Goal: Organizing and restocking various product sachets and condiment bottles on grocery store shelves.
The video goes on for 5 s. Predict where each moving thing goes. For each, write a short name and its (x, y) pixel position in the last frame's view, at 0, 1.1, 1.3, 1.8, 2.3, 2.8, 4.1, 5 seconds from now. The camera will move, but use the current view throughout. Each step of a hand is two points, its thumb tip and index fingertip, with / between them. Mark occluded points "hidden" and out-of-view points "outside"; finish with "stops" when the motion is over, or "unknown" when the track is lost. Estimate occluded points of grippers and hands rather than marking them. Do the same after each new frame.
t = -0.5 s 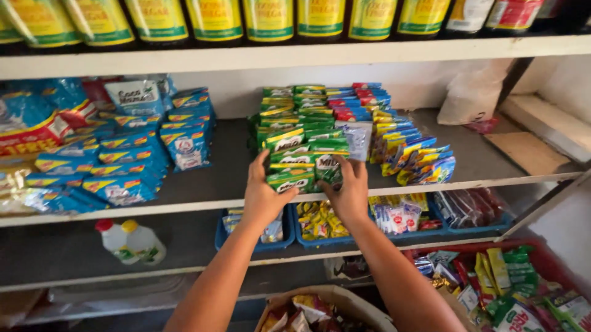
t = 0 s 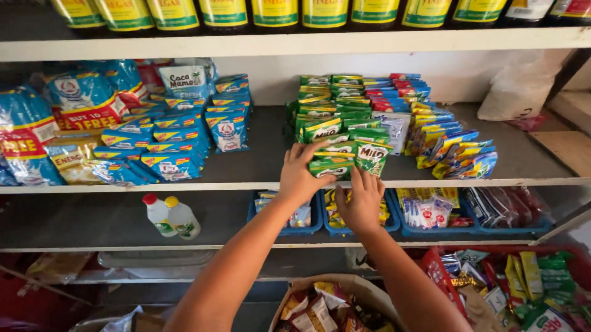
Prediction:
strip of green Milo sachets: (331, 155) (288, 190) (287, 247) (277, 324) outside outside outside (352, 321)
left hand: (333, 180)/(322, 141) (267, 204)/(261, 171) (259, 275)/(258, 231) outside/(240, 324) outside outside outside/(222, 312) (301, 309)/(327, 253)
right hand: (339, 188)/(352, 165) (343, 184)/(318, 177) (349, 180)/(302, 180) (344, 180)/(306, 180) (350, 186)/(317, 176) (300, 233)/(303, 229) outside/(273, 313) outside

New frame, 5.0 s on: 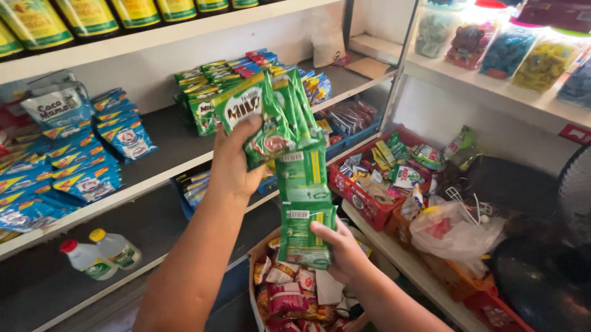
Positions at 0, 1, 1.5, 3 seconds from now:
strip of green Milo sachets: (282, 138) (331, 220) (242, 229) (114, 140)
left hand: (255, 120)/(255, 100) (320, 225)/(302, 197) (244, 240)/(206, 211) (118, 161)/(107, 131)
right hand: (325, 219)/(302, 212) (367, 239)/(345, 168) (266, 240)/(246, 184) (130, 169)/(121, 109)

